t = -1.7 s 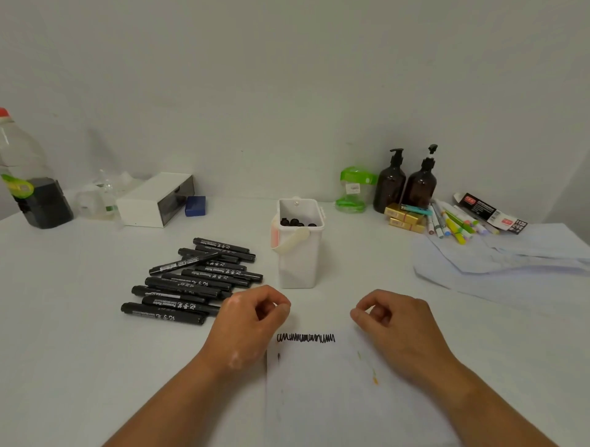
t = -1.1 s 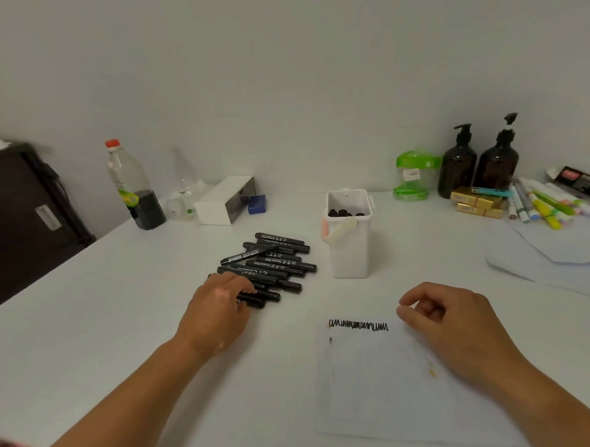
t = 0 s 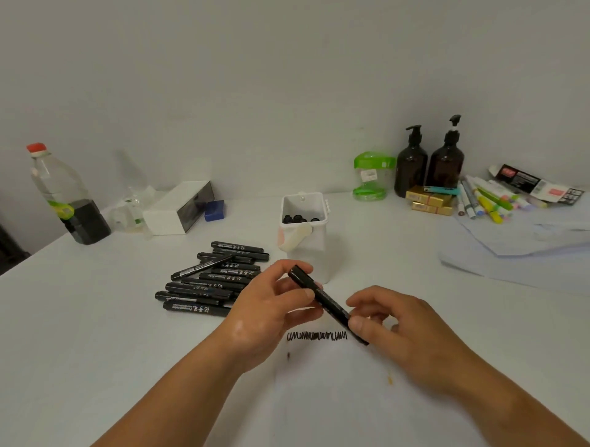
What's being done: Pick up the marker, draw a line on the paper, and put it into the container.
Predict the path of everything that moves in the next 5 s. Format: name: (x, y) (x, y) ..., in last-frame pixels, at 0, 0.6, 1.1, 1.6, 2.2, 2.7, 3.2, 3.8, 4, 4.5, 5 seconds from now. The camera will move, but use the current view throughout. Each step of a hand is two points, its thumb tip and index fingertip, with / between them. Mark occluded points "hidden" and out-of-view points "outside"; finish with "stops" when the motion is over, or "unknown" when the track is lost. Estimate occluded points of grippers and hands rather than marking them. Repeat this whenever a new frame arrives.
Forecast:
black permanent marker: (328, 305) (338, 312) (344, 311) (346, 312) (386, 296) (372, 313) (373, 314) (378, 313) (379, 310) (401, 293) (385, 292)
left hand: (312, 295)/(314, 273) (324, 326)/(336, 310) (344, 324)/(342, 329) (349, 327)/(344, 335) (351, 363)/(341, 314) (341, 359)/(338, 319) (341, 358)/(338, 320) (341, 359)/(337, 320) (341, 359)/(338, 321) (320, 335)/(325, 293) (319, 321)/(315, 297)
right hand: (354, 324)/(347, 310) (358, 300)/(357, 299) (336, 325)/(335, 316) (343, 319)/(337, 316) (382, 294)/(363, 297) (349, 325)/(352, 321) (350, 324)/(351, 318) (354, 325)/(356, 321) (355, 319)/(360, 320) (376, 298)/(384, 301) (382, 285)/(373, 292)

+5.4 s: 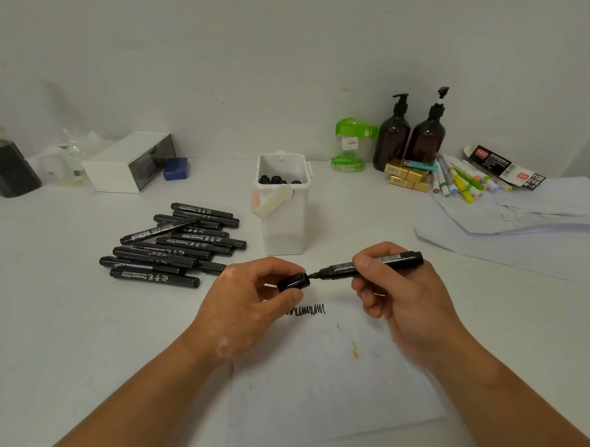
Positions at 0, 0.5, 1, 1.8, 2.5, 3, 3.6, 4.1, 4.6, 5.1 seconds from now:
black permanent marker: (365, 266) (335, 280) (326, 284) (317, 278) (298, 273) (318, 274) (338, 104) (290, 170) hidden hidden
left hand: (299, 292)/(305, 274) (298, 284)/(307, 278) (300, 305)/(295, 282) (297, 288)/(287, 275) (304, 285)/(307, 268) (296, 288)/(292, 275) (274, 264)/(272, 258) (270, 260)/(268, 251) (270, 258)/(269, 250) (270, 260)/(269, 256)
right hand: (361, 261)/(354, 267) (334, 287)/(343, 276) (331, 290)/(338, 283) (335, 289)/(334, 285) (340, 280)/(335, 260) (355, 267)/(352, 259) (364, 74)/(360, 68) (290, 155)/(283, 160) (256, 163)/(296, 186) (317, 129)/(334, 169)

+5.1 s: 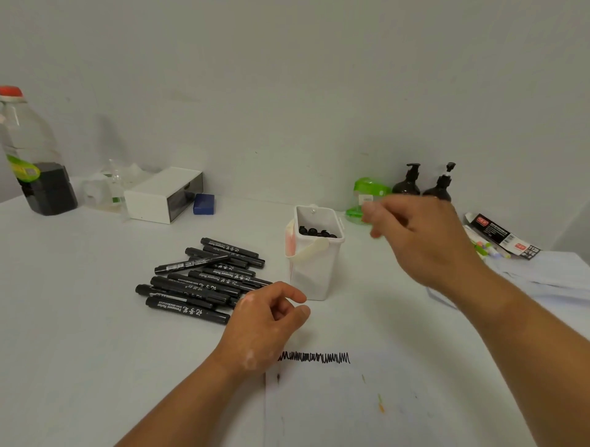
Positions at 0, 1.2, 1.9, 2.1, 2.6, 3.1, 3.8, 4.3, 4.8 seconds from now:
black permanent marker: (187, 310) (185, 315) (304, 325) (333, 316) (344, 330) (366, 335) (377, 338) (404, 325) (395, 336)
left hand: (306, 305)/(305, 302) (204, 327)/(216, 307) (306, 297)/(314, 272) (320, 301)/(330, 283) (325, 338)/(339, 322) (359, 342)/(354, 348) (373, 348)/(360, 356) (377, 367)/(356, 329) (346, 384)/(336, 341)
right hand: (368, 201)/(374, 232) (368, 345)/(368, 342) (365, 345)/(364, 333) (375, 355)/(360, 325) (374, 326)/(375, 322) (362, 341)/(360, 332) (368, 342)/(365, 346) (392, 329)/(399, 330) (369, 344)/(367, 341)

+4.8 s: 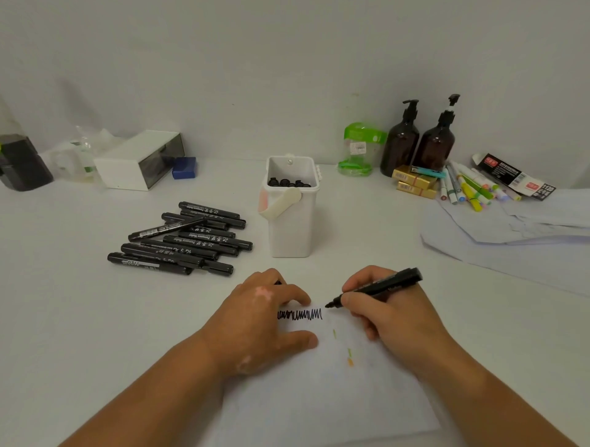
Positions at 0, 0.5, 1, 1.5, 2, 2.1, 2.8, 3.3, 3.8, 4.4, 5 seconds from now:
black permanent marker: (375, 288) (364, 294) (367, 293) (371, 291) (400, 272) (401, 269) (377, 269) (345, 282) (342, 289) (344, 287) (307, 284)
left hand: (321, 339)/(315, 297) (320, 337)/(319, 300) (320, 337)/(317, 299) (320, 337)/(318, 301) (293, 302)/(303, 260) (272, 289)/(296, 252) (299, 287)/(310, 273) (305, 288)/(314, 282) (312, 293)/(307, 293) (318, 296)/(310, 289) (311, 281)/(317, 270)
right hand: (344, 298)/(344, 295) (334, 302)/(334, 294) (338, 303)/(339, 299) (341, 303)/(343, 301) (368, 277)/(374, 280) (369, 272)/(376, 278) (380, 263)/(374, 266) (359, 285)/(346, 269) (345, 297)/(349, 287) (345, 299)/(350, 290) (316, 311)/(314, 306)

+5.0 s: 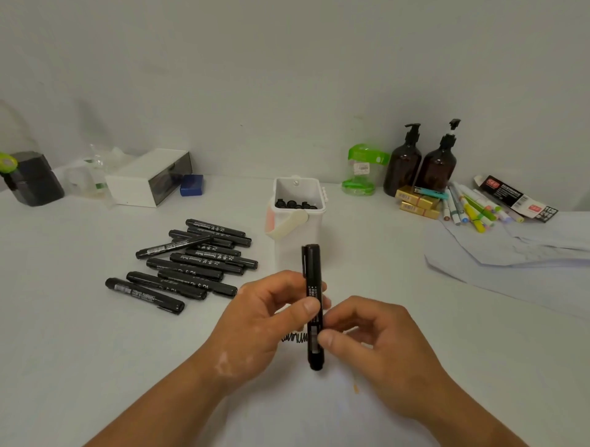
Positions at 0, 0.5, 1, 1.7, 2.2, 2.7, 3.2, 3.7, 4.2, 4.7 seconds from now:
black permanent marker: (314, 307) (328, 321) (394, 156) (286, 191) hidden hidden hidden hidden hidden hidden
black permanent marker: (145, 295) (145, 295) (145, 295) (145, 295) (145, 295) (145, 295) (145, 295) (145, 295) (150, 306) (271, 299)
left hand: (318, 304)/(324, 293) (322, 320)/(334, 323) (283, 275)/(288, 283) (282, 277)/(285, 280) (282, 275)/(285, 280) (284, 278)/(287, 284) (282, 280)/(285, 282) (210, 298)/(226, 290) (160, 309)/(179, 293) (268, 275)/(274, 269)
right hand: (322, 335)/(321, 330) (347, 322)/(337, 306) (429, 141)/(427, 135) (279, 169)/(296, 179) (255, 170)/(288, 202) (279, 136)/(288, 178) (357, 289)/(360, 296) (361, 315)/(357, 310) (356, 316)/(354, 310) (349, 313)/(351, 310)

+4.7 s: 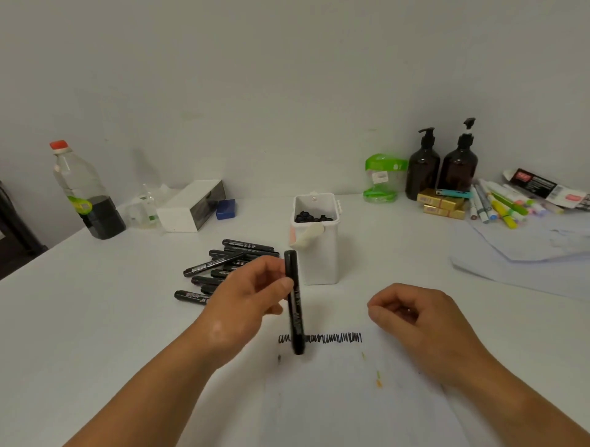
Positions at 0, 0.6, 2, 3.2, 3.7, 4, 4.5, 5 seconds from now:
black permanent marker: (295, 302) (354, 302) (365, 310) (388, 312) (389, 313) (392, 313) (394, 309) (418, 287)
left hand: (290, 282)/(296, 276) (332, 317)/(334, 294) (365, 321)/(368, 335) (358, 362)/(348, 317) (357, 363)/(347, 317) (358, 364)/(348, 318) (359, 364)/(348, 319) (319, 317)/(329, 281)
right hand: (367, 313)/(367, 309) (379, 303)/(378, 292) (355, 313)/(358, 320) (365, 321)/(365, 318) (367, 325)/(367, 321) (369, 326)/(369, 321) (373, 319)/(372, 316) (391, 293)/(400, 298)

